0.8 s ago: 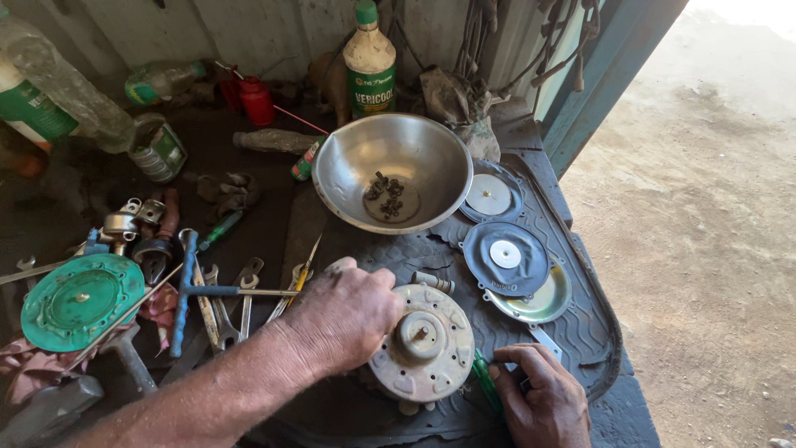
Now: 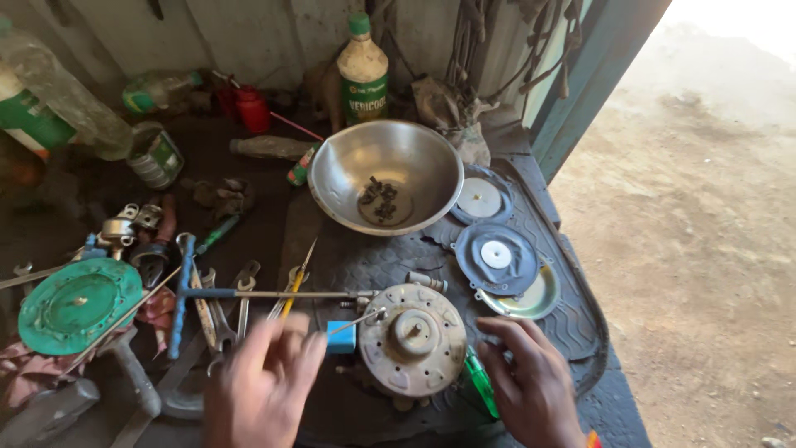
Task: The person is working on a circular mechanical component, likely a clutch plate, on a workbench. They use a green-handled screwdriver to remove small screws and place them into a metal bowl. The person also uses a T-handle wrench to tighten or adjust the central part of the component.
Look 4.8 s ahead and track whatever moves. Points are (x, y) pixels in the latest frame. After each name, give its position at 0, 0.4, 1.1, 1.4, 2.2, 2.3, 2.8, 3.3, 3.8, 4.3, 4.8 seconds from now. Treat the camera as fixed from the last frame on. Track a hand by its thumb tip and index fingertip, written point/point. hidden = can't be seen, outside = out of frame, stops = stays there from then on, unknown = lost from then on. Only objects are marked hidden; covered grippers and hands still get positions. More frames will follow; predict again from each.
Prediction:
round metal housing with blue block: (412, 340) (412, 340) (414, 338) (394, 322) (399, 340) (404, 339) (400, 341) (396, 339) (394, 335) stops
green-handled screwdriver: (480, 380) (480, 380) (459, 364) (459, 298) outside (466, 446) (460, 432) (473, 431) (481, 436) (483, 433) (457, 407)
left hand: (328, 350)/(313, 334) (331, 296)/(329, 281) (415, 303)/(400, 266) (360, 311)/(335, 283) (394, 372)/(409, 351) (398, 369)/(410, 353) stops
right hand: (482, 347)/(483, 326) (475, 362)/(492, 327) (463, 383)/(457, 378) (466, 320)/(458, 322) outside outside outside/(467, 441) (476, 447)/(466, 441) outside/(481, 441) outside/(485, 441) (447, 422)/(463, 400)

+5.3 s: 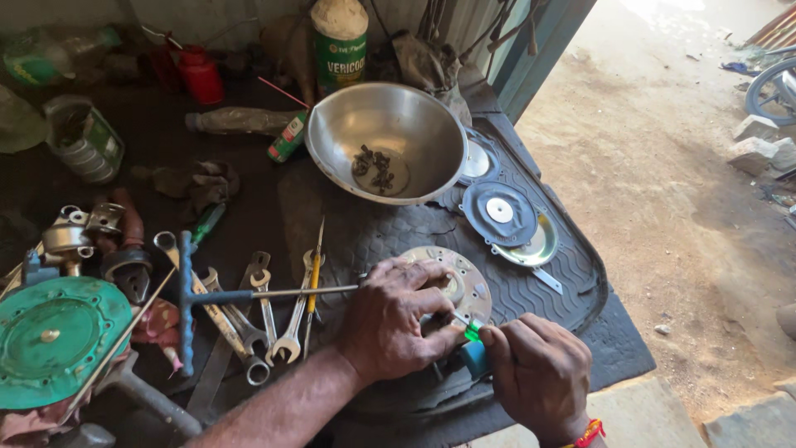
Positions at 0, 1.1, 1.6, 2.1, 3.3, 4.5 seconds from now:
green-handled screwdriver: (474, 332) (479, 316) (484, 331) (494, 346) (490, 350) (491, 289)
left hand: (460, 331)/(447, 314) (457, 343)/(449, 308) (451, 357)/(450, 310) (450, 362)/(478, 287) (449, 355)/(472, 290) (464, 344)/(476, 282)
right hand: (488, 325)/(497, 341) (482, 315)/(502, 317) (493, 349)/(490, 315) (503, 359)/(497, 330) (518, 330)/(511, 348) (517, 212)/(499, 238)

